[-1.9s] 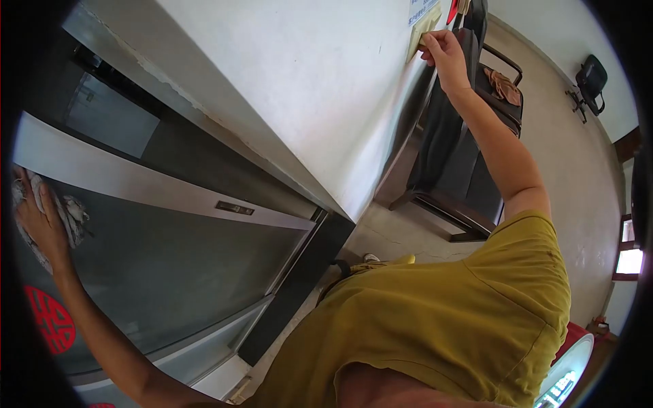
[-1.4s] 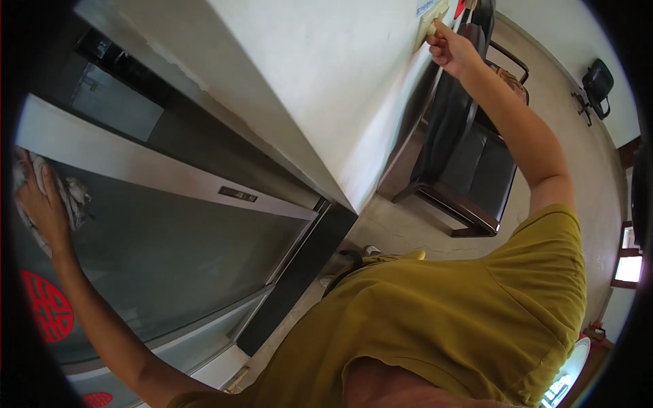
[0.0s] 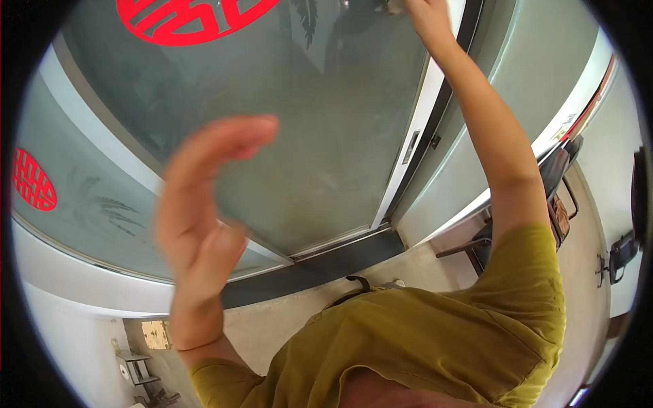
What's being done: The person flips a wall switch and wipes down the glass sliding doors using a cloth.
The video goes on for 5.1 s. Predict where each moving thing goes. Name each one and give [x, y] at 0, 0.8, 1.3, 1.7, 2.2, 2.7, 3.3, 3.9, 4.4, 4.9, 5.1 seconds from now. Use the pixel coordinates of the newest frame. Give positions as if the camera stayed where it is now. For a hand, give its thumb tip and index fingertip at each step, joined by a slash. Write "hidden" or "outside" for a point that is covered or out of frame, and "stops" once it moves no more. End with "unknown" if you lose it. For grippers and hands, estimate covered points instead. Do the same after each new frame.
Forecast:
white-grey cleaning cloth: [396, 6] [368, 37] [355, 53] outside hidden outside outside hidden hidden hidden hidden
right hand: outside outside [370, 80]/[366, 66] outside unknown

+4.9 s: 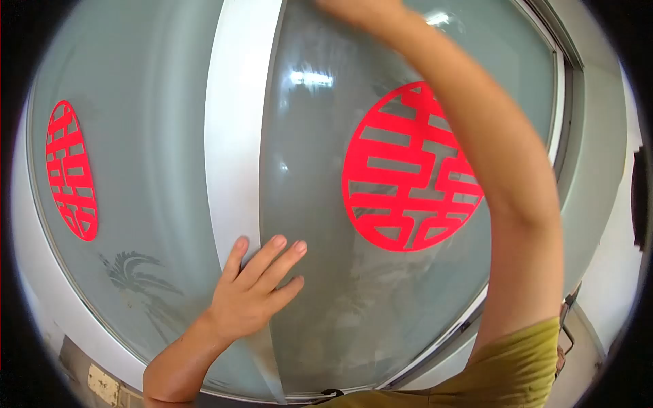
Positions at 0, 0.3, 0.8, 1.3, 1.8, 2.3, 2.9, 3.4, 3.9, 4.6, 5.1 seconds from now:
white-grey cleaning cloth: [476, 31] [366, 38] [396, 41] [528, 155] [348, 247] [361, 205] [381, 137] [485, 202] [406, 144] [443, 124] [476, 143]
left hand: [272, 285]/[291, 283] [275, 281]/[292, 284] [279, 282]/[294, 285] [284, 280]/[294, 283] [268, 272]/[299, 267] unknown
right hand: outside [371, 63]/[382, 26] [393, 45]/[414, 40] [508, 162]/[519, 143] [353, 271]/[334, 255] unknown

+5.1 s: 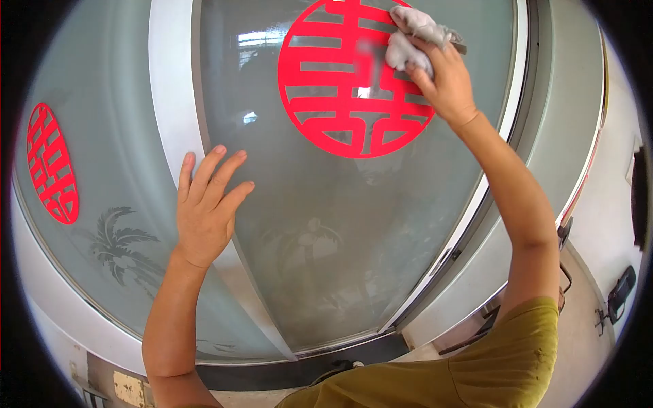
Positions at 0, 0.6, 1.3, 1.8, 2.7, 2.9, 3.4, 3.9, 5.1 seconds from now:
white-grey cleaning cloth: [418, 41] [434, 113] [394, 173] [426, 160] [369, 186] [312, 277] [289, 196] [262, 166] [385, 249]
right hand: [420, 67]/[424, 44] [426, 138]/[424, 111] [386, 200]/[376, 179] [405, 187]/[399, 164] [364, 214]/[356, 196] [328, 279]/[316, 278] [299, 233]/[276, 224] [278, 179]/[257, 159] [385, 264]/[378, 249]

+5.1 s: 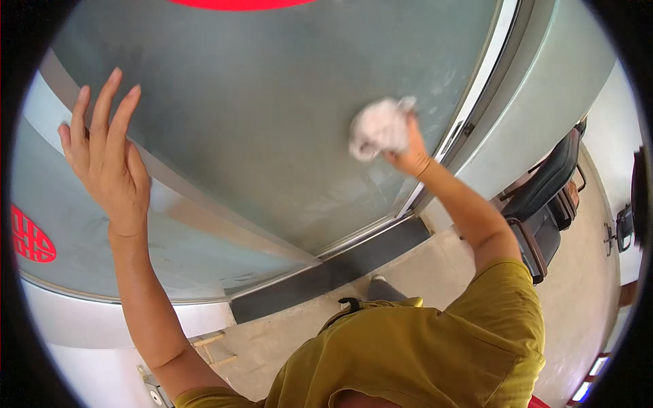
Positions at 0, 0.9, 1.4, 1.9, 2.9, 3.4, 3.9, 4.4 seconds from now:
white-grey cleaning cloth: [381, 128] [463, 33] [432, 142] [466, 92] [389, 181] [376, 168] [392, 121] [337, 190]
left hand: [111, 140]/[142, 90] [117, 144]/[135, 101] [117, 145]/[134, 105] [118, 144]/[139, 111] [134, 162]/[157, 145] [137, 162]/[154, 143] [134, 168]/[151, 149] [138, 167]/[155, 150]
right hand: [385, 146]/[372, 128] [455, 58]/[456, 28] [426, 160]/[426, 135] [447, 102]/[459, 84] [398, 168]/[401, 167] [370, 165]/[381, 162] [386, 119]/[397, 119] [337, 183]/[344, 181]

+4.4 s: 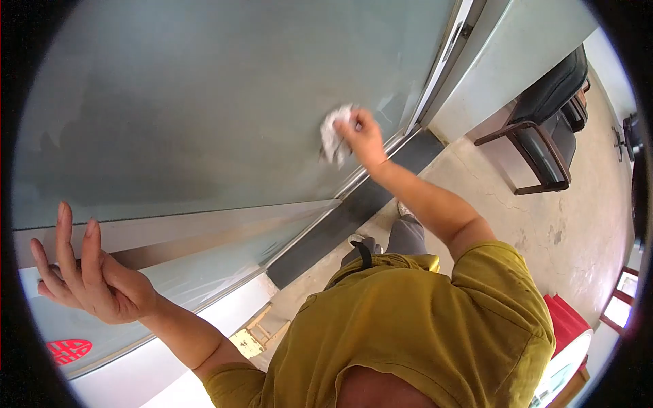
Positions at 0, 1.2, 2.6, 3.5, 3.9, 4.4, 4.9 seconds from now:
white-grey cleaning cloth: [340, 132] [323, 176] [296, 181] [272, 197] [252, 215] [297, 151] [274, 149]
left hand: [87, 247]/[94, 212] [206, 265]/[222, 262] [260, 268]/[266, 261] [281, 264]/[286, 256] [293, 269]/[299, 263] [293, 260]/[299, 254] [292, 261]/[299, 255]
right hand: [337, 123]/[344, 118] [316, 175]/[320, 174] [300, 165]/[303, 167] [272, 202]/[265, 201] [246, 213]/[242, 203] [311, 142]/[306, 135] [272, 161]/[274, 142]

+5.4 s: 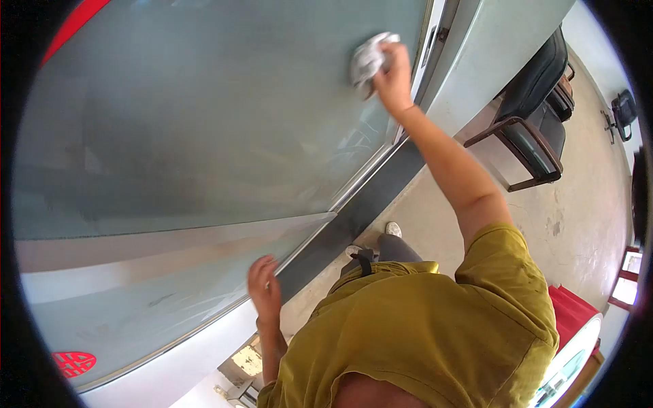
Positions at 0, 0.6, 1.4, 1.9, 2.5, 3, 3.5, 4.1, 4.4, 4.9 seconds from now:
white-grey cleaning cloth: [372, 62] [379, 54] [408, 6] [403, 79] outside outside outside hidden outside hidden
left hand: [270, 273]/[274, 265] [157, 232]/[108, 245] [152, 221]/[132, 211] [150, 219]/[131, 210] [152, 221]/[133, 208] [148, 234]/[136, 214] [147, 236]/[136, 215] [147, 238]/[138, 217] stops
right hand: [370, 64]/[379, 45] [379, 61]/[384, 47] [408, 14]/outside [403, 75]/[407, 63] outside outside outside unknown

